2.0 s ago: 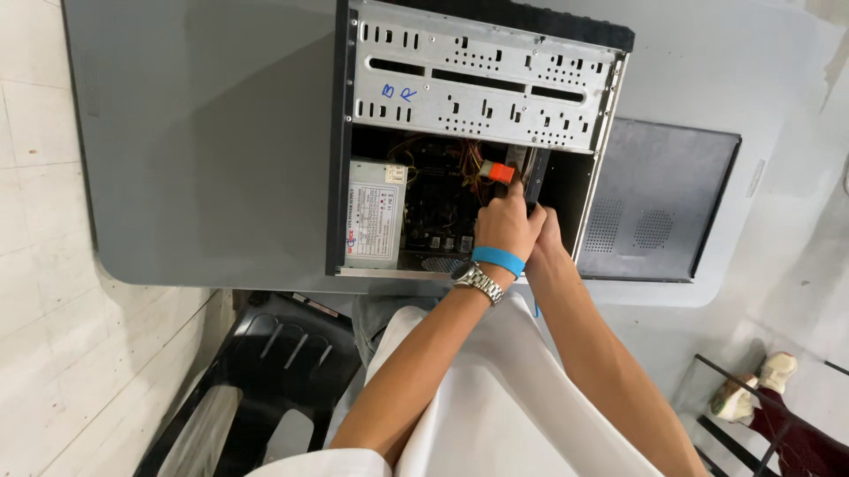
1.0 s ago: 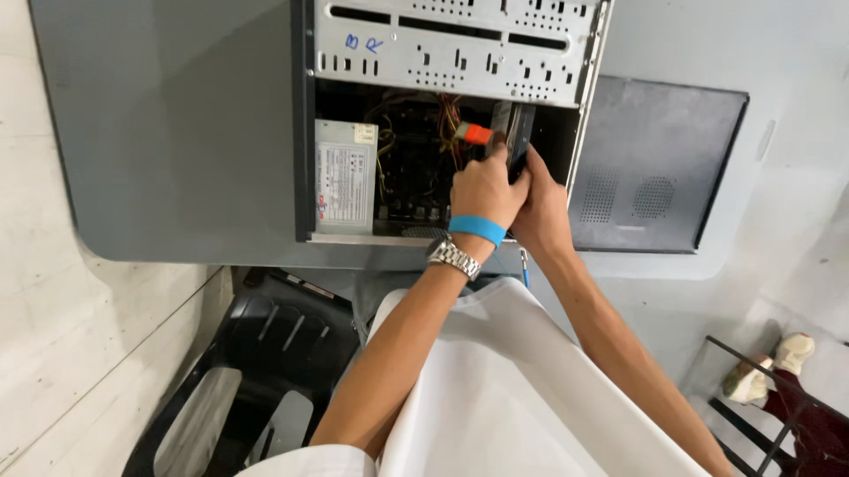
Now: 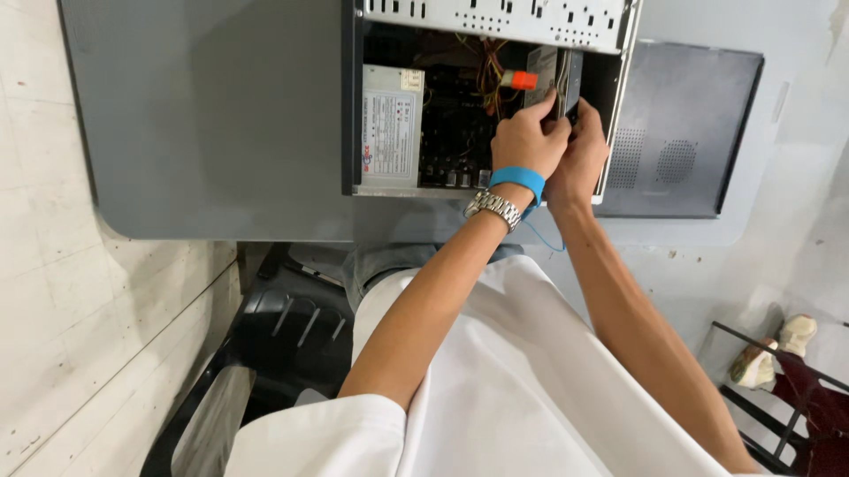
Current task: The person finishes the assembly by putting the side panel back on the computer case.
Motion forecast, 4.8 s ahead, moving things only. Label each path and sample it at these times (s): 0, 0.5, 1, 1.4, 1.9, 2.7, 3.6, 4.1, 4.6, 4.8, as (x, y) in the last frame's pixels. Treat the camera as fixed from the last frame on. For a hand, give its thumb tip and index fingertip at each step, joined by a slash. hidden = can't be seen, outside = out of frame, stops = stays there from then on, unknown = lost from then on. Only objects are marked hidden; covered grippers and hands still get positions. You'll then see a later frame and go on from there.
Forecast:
bundle of colored power cables: (491, 69) (491, 69) (491, 69) (491, 69) (491, 69) (491, 69) (510, 65) (509, 67) (499, 59) (498, 60)
left hand: (562, 129)/(558, 97) (593, 107)/(554, 111) (597, 100)/(552, 113) (594, 93)/(557, 108) (584, 78)/(555, 64) (532, 94)/(525, 88) (525, 83)/(493, 82) (527, 74)/(502, 68) (517, 61)/(505, 81) (519, 65)/(504, 70)
right hand: (558, 126)/(572, 102) (551, 133)/(579, 114) (555, 136)/(576, 116) (547, 130)/(567, 111) (542, 128)/(571, 84) (537, 94)/(559, 83) (608, 144)/(624, 114) (579, 92)/(599, 69) (556, 93)/(559, 98) (556, 93)/(561, 83)

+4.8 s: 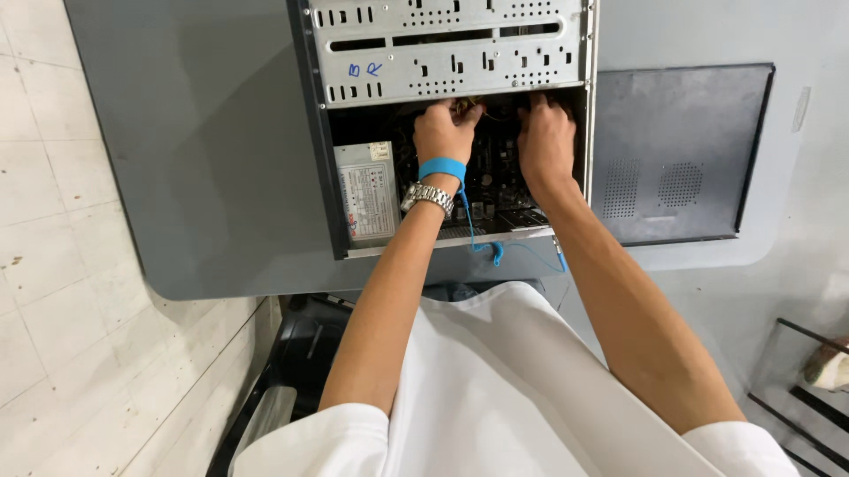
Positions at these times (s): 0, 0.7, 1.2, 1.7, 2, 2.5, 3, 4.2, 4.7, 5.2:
left hand: (485, 111)/(472, 115) (521, 74)/(544, 40) (530, 66)/(543, 41) (504, 121)/(524, 46) (372, 140)/(336, 86) (349, 241)/(320, 198) (347, 244)/(318, 203) (181, 459)/(279, 386) (328, 221)/(307, 204) (352, 229)/(330, 199)
right hand: (531, 123)/(535, 112) (579, 178)/(574, 145) (589, 180)/(583, 174) (575, 151)/(623, 94) (536, 120)/(524, 42) (534, 115)/(509, 48) (578, 168)/(586, 170) (398, 401)/(350, 404) (732, 217)/(763, 214) (752, 240)/(750, 245)

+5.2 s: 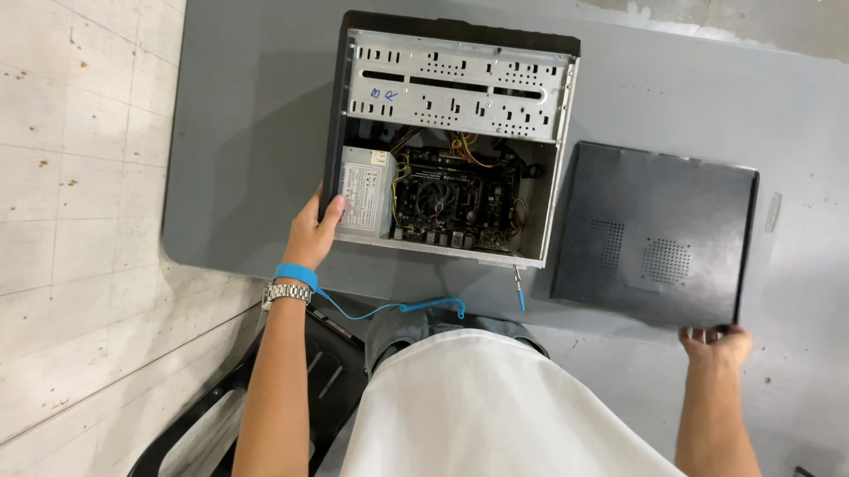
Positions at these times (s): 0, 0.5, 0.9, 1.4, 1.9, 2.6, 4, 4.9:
black vented side panel: (655, 236) (774, 204) (528, 159) (460, 157) (453, 156) (461, 150) stops
left hand: (341, 206)/(333, 186) (336, 204)/(329, 181) (304, 194)/(309, 180) (331, 210)/(339, 185) (360, 252)/(334, 195) (373, 255)/(347, 208) (381, 252)/(350, 208) (379, 250)/(324, 173)
right hand: (724, 331)/(722, 336) (800, 279)/(823, 263) (446, 249)/(405, 205) (371, 240)/(335, 210) (465, 273)/(540, 200) (488, 271)/(529, 217) (490, 270)/(550, 207) (494, 266)/(543, 210)

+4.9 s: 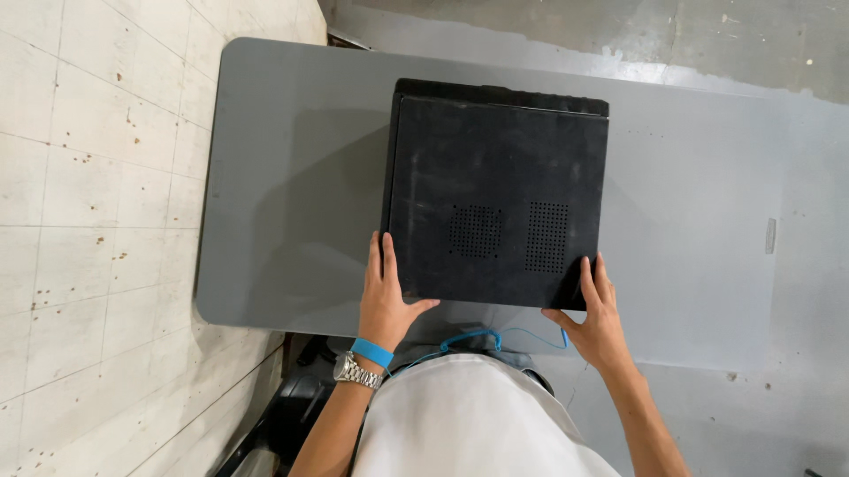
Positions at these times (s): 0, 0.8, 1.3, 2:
right hand: (545, 318)/(588, 264) (548, 307)/(603, 251) (547, 305)/(602, 254) (553, 313)/(598, 271)

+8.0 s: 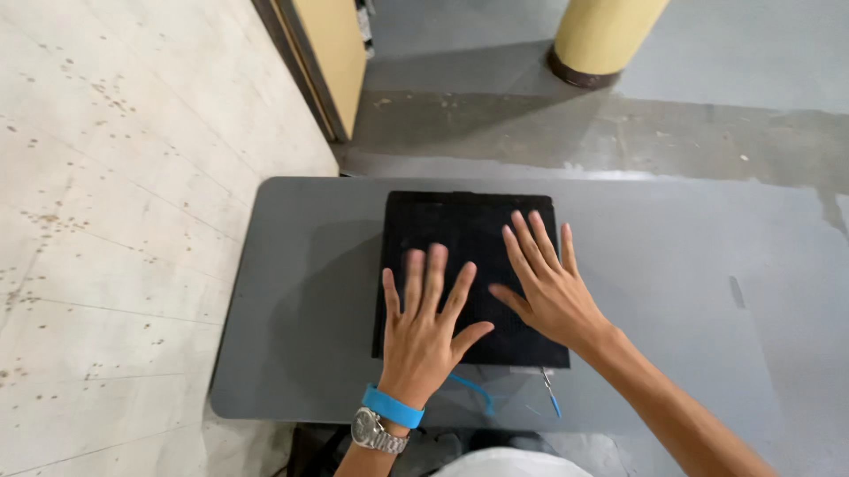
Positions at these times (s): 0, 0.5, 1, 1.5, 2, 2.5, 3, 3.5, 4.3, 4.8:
left hand: (497, 334)/(469, 269) (473, 330)/(441, 270) (312, 277)/(380, 238) (316, 322)/(317, 351) (385, 367)/(364, 328) (401, 377)/(374, 335) (461, 387)/(434, 293) (274, 285)/(206, 217) (391, 311)/(376, 302) (379, 314)/(372, 312)
right hand: (494, 296)/(505, 237) (625, 246)/(538, 236) (642, 278)/(564, 240) (627, 376)/(617, 398) (562, 376)/(556, 395) (505, 361)/(539, 293) (502, 358)/(512, 287) (666, 300)/(731, 242) (539, 337)/(566, 315) (560, 331)/(574, 322)

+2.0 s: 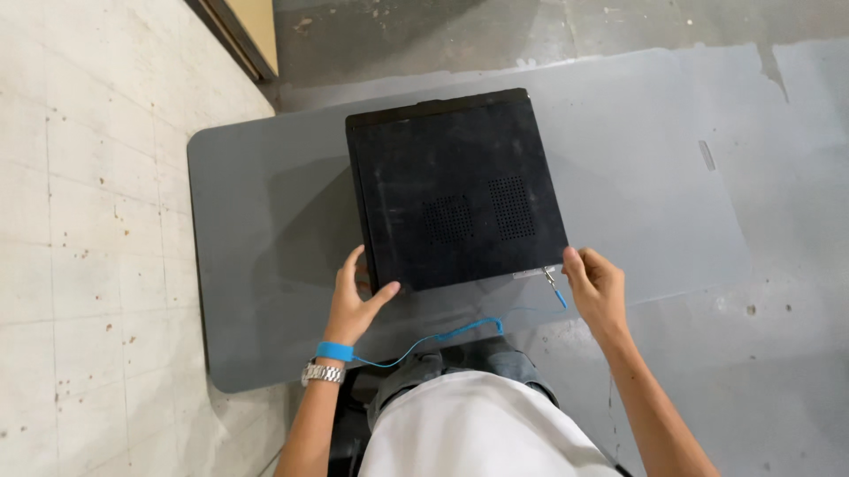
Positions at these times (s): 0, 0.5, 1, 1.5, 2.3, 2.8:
left hand: (391, 288)/(359, 255) (411, 294)/(373, 259) (486, 286)/(442, 193) (256, 216)/(138, 144) (385, 230)/(364, 226) (372, 237)/(362, 237)
right hand: (571, 258)/(566, 278) (524, 252)/(551, 173) (512, 253)/(513, 177) (684, 154)/(758, 72) (542, 226)/(564, 199) (561, 216)/(571, 205)

